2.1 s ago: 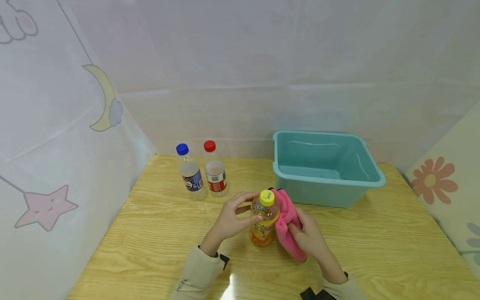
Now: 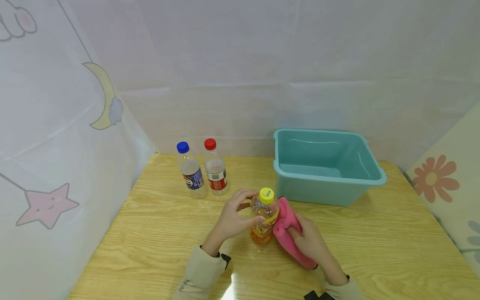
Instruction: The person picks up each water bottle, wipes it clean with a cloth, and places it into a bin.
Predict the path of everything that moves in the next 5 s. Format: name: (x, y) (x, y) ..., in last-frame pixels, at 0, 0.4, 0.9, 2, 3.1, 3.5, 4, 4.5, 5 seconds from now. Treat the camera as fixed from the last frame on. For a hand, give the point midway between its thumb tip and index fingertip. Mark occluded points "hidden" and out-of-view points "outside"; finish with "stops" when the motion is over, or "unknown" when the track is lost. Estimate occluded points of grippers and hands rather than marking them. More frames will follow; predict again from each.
pink cloth with black trim: (289, 232) (294, 222) (294, 214) (289, 213) (285, 229) (290, 230) (322, 234) (338, 241) (333, 247)
right hand: (292, 220) (298, 214) (301, 207) (291, 208) (284, 217) (291, 221) (328, 227) (346, 237) (329, 242)

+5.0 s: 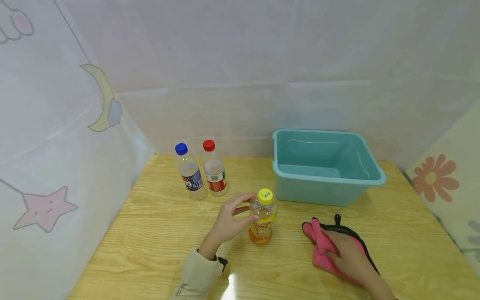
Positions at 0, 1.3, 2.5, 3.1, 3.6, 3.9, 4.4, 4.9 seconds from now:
yellow-capped iced tea bottle: (263, 219) (264, 219) (265, 217) (276, 204) (278, 202) (279, 201) (276, 212) (274, 213)
left hand: (262, 206) (263, 206) (263, 205) (269, 193) unknown
right hand: (328, 243) (377, 195) (374, 176) (376, 177) (374, 176) stops

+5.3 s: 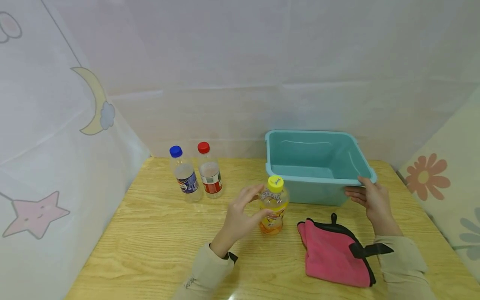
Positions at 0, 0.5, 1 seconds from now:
yellow-capped iced tea bottle: (274, 208) (288, 174) (314, 132)
left hand: (273, 200) (284, 163) (308, 115)

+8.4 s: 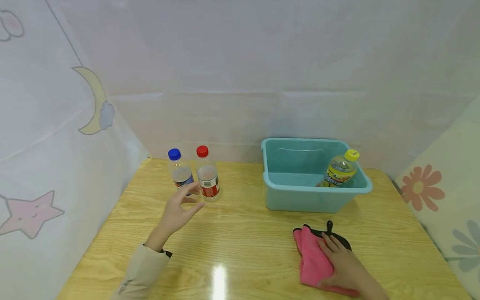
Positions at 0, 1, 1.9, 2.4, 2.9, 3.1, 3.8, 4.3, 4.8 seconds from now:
pink cloth with black trim: (322, 259) (321, 258) (322, 253) (321, 249) (314, 240) (312, 235) (297, 218) (289, 217) (281, 221)
blue-capped clear bottle: (182, 177) (182, 178) (190, 188) (204, 192) (225, 202) (235, 207) (254, 217) (257, 220) (257, 221)
left hand: (205, 195) (178, 167) (187, 181) (202, 186) (223, 196) (232, 200) (256, 208) (259, 213) (260, 213)
right hand: (322, 264) (321, 258) (325, 251) (325, 247) (321, 240) (318, 234) (308, 214) (296, 213) (284, 216)

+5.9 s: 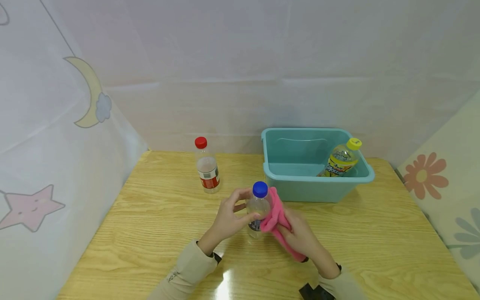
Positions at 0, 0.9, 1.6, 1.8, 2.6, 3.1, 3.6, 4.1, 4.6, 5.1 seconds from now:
pink cloth with black trim: (279, 223) (280, 230) (281, 219) (280, 216) (274, 210) (274, 213) (276, 229) (277, 233) (281, 223) (283, 213)
right hand: (280, 217) (280, 217) (287, 209) (287, 207) (280, 205) (280, 208) (278, 218) (279, 219) (284, 210) (286, 202)

